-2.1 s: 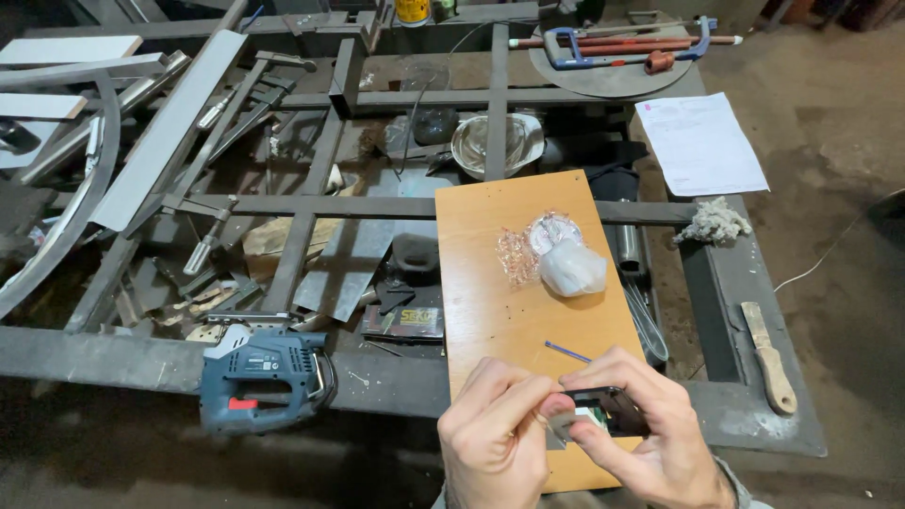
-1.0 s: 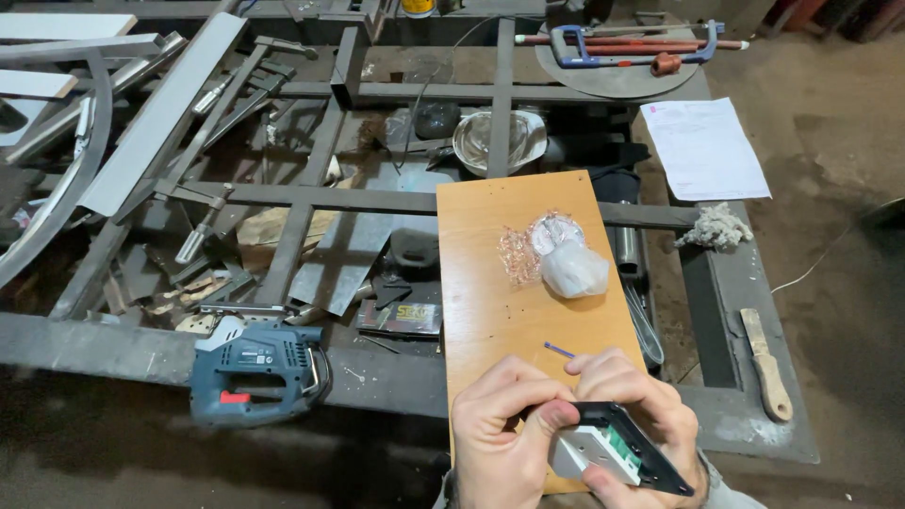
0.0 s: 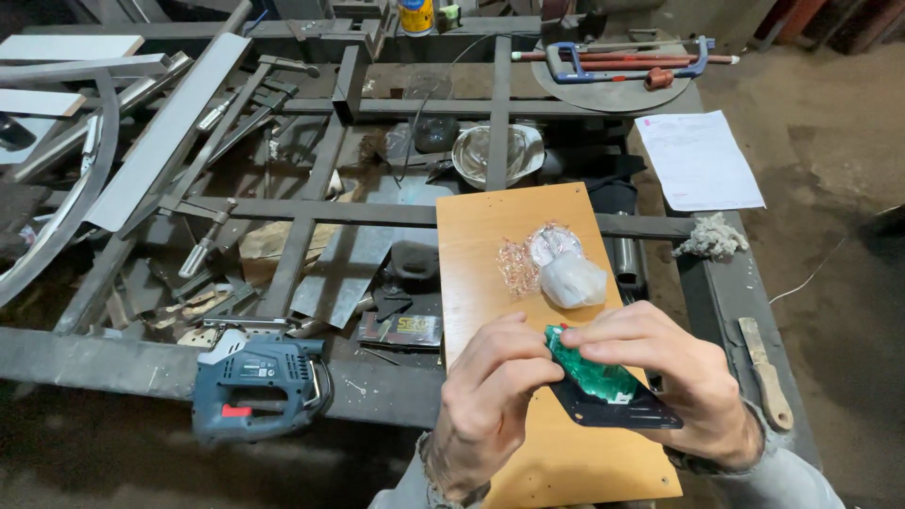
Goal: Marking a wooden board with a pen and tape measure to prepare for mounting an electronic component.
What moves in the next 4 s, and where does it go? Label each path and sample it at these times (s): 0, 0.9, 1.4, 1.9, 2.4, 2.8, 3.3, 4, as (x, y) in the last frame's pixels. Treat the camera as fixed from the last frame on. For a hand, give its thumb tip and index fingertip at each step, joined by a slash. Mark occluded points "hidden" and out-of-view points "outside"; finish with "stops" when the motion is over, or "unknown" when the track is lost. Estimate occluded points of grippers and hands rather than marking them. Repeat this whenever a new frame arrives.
black-framed switch and socket module: (605, 383) (590, 377) (588, 376) (580, 326) (561, 348) (553, 363) (503, 393) (541, 372)
blue ballpoint pen: (576, 361) (576, 361) (576, 361) (576, 361) (576, 366) (576, 368) (577, 370) (654, 387)
left hand: (542, 373)/(552, 364) (554, 384)/(544, 385) (546, 380)/(537, 380) (530, 322)/(499, 296) (506, 319)/(512, 333) (535, 346)/(531, 325) (500, 363)/(502, 358) (552, 409)/(539, 328)
right hand: (585, 420)/(582, 346) (618, 414)/(621, 400) (615, 414)/(611, 397) (587, 363)/(615, 329) (590, 356)/(574, 354) (576, 387)/(563, 395) (600, 388)/(609, 381) (621, 407)/(624, 408)

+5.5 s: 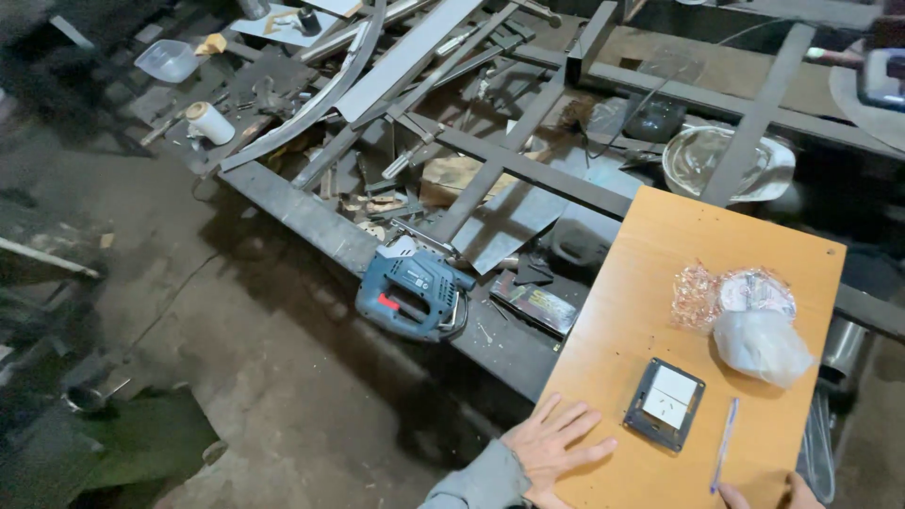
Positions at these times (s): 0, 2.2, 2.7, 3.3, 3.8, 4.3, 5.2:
black-framed switch and socket module: (665, 404) (665, 404) (665, 404) (653, 388) (650, 404) (643, 412) (646, 418)
blue ballpoint pen: (724, 444) (724, 444) (724, 444) (724, 444) (717, 404) (766, 494) (761, 440)
left hand: (580, 504)/(613, 440) (525, 245)/(528, 201) (575, 407)/(585, 305) (663, 406)/(694, 323) (661, 418)/(690, 338) (660, 421)/(687, 345) (666, 416)/(687, 351)
right hand: (730, 492)/(778, 473) outside outside (731, 435)/(749, 442) (719, 425)/(727, 434) (731, 452)/(737, 451) (750, 419)/(748, 411)

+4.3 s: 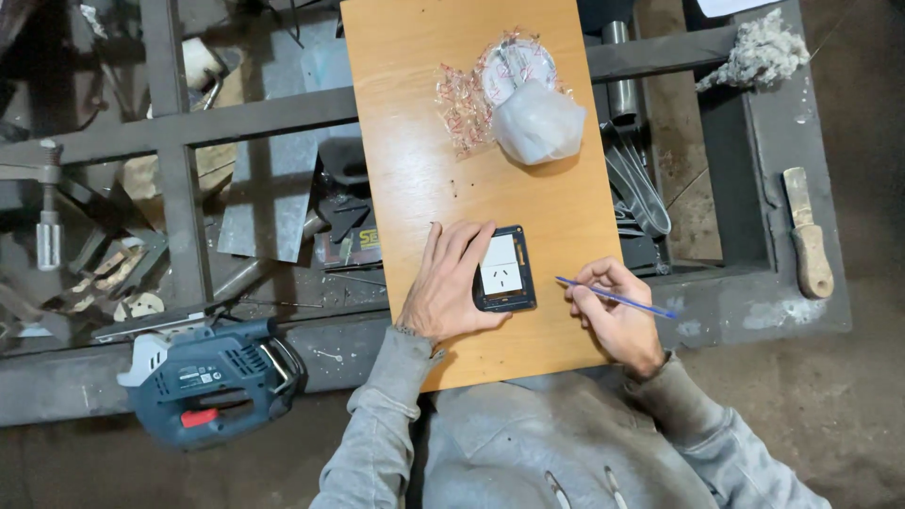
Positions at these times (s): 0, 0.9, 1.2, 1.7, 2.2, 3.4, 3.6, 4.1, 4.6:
black-framed switch and socket module: (502, 269) (501, 269) (502, 269) (509, 290) (512, 289) (512, 291) (513, 288) stops
blue ballpoint pen: (617, 297) (587, 264) (593, 268) (595, 285) (588, 298) (576, 303) stops
left hand: (507, 314)/(488, 223) (510, 305)/(492, 230) (509, 302)/(490, 232) (516, 323)/(499, 252) (518, 316)/(496, 254) (518, 317)/(502, 257) (517, 314)/(503, 255) (514, 302)/(503, 248) (518, 307)/(503, 248)
right hand: (576, 289)/(580, 283) (574, 267)/(569, 258) (577, 266)/(578, 266) (580, 286)/(581, 279) (580, 297)/(579, 285) (574, 308)/(570, 292) (570, 310)/(568, 293) (569, 303)/(565, 287) (566, 303)/(564, 288)

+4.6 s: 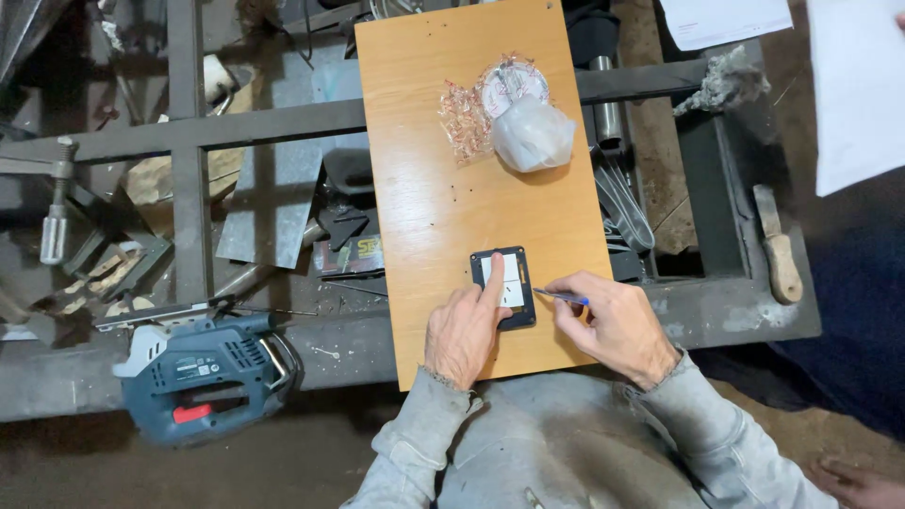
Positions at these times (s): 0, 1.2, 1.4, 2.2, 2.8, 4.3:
black-framed switch and socket module: (505, 288) (502, 289) (502, 289) (502, 289) (502, 289) (463, 283)
blue ballpoint pen: (561, 296) (561, 299) (558, 300) (545, 301) (548, 280) (584, 268)
left hand: (511, 313)/(496, 255) (506, 313)/(493, 257) (506, 312)/(493, 255) (505, 311)/(491, 253) (502, 311)/(494, 254) (493, 330)/(457, 245)
right hand: (556, 304)/(554, 291) (558, 307)/(553, 293) (555, 309)/(550, 293) (547, 312)/(543, 298) (549, 292)/(540, 275) (578, 289)/(572, 265)

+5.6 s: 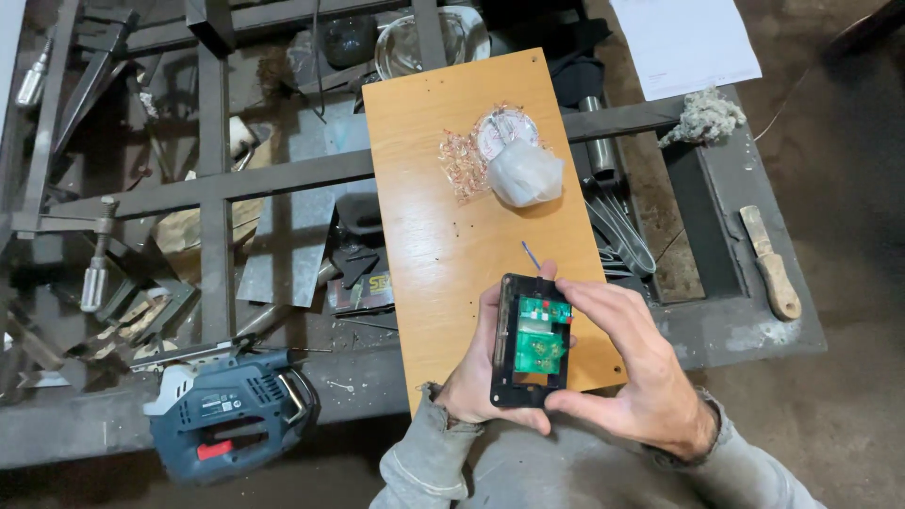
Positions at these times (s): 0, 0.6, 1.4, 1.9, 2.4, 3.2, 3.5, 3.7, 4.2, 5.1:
black-framed switch and socket module: (533, 342) (530, 321) (502, 315) (498, 317) (495, 326) (498, 323) (499, 317) (489, 311) (461, 335) (480, 332)
left hand: (546, 431)/(524, 278) (444, 310)/(522, 252) (424, 304)/(508, 252) (421, 302)/(483, 255) (447, 307)/(480, 239) (443, 360)/(484, 256) (460, 346)/(487, 263) (436, 338)/(474, 261) (371, 303)/(501, 281) (428, 347)/(464, 262)
right hand: (549, 402)/(571, 289) (556, 371)/(563, 289) (550, 333)/(567, 296) (542, 309)/(551, 286) (542, 309)/(539, 288) (540, 302)/(540, 289) (538, 298)/(540, 294) (539, 297)/(545, 297) (534, 330)/(545, 297) (512, 337)/(523, 312)

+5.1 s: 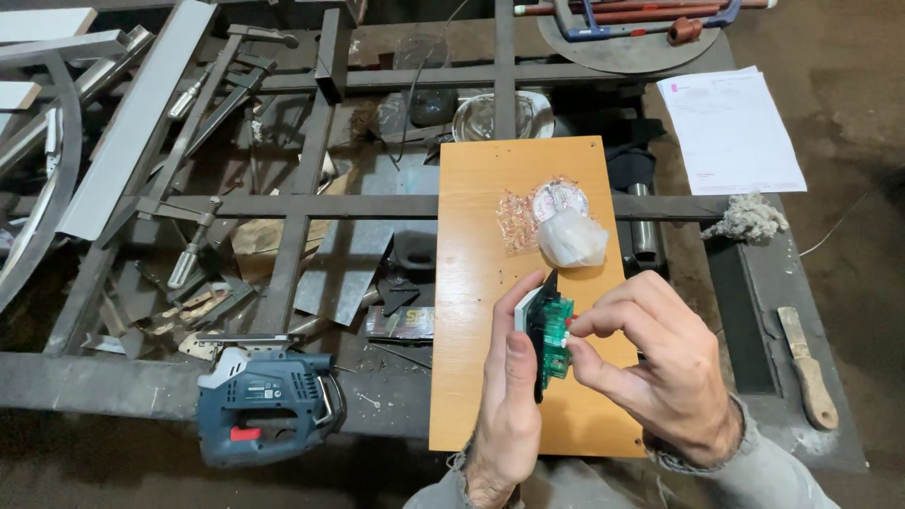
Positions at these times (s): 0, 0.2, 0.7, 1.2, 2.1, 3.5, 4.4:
black-framed switch and socket module: (546, 334) (564, 335) (561, 336) (544, 335) (522, 346) (544, 315) (575, 303)
left hand: (509, 330)/(538, 280) (583, 358)/(535, 274) (599, 376)/(535, 262) (524, 331)/(559, 269) (484, 347)/(550, 275) (558, 354)/(557, 269) (521, 272)/(588, 238)
right hand: (570, 346)/(584, 324) (595, 337)/(606, 320) (599, 339)/(607, 325) (558, 337)/(561, 306) (572, 345)/(583, 322) (589, 342)/(590, 319) unknown

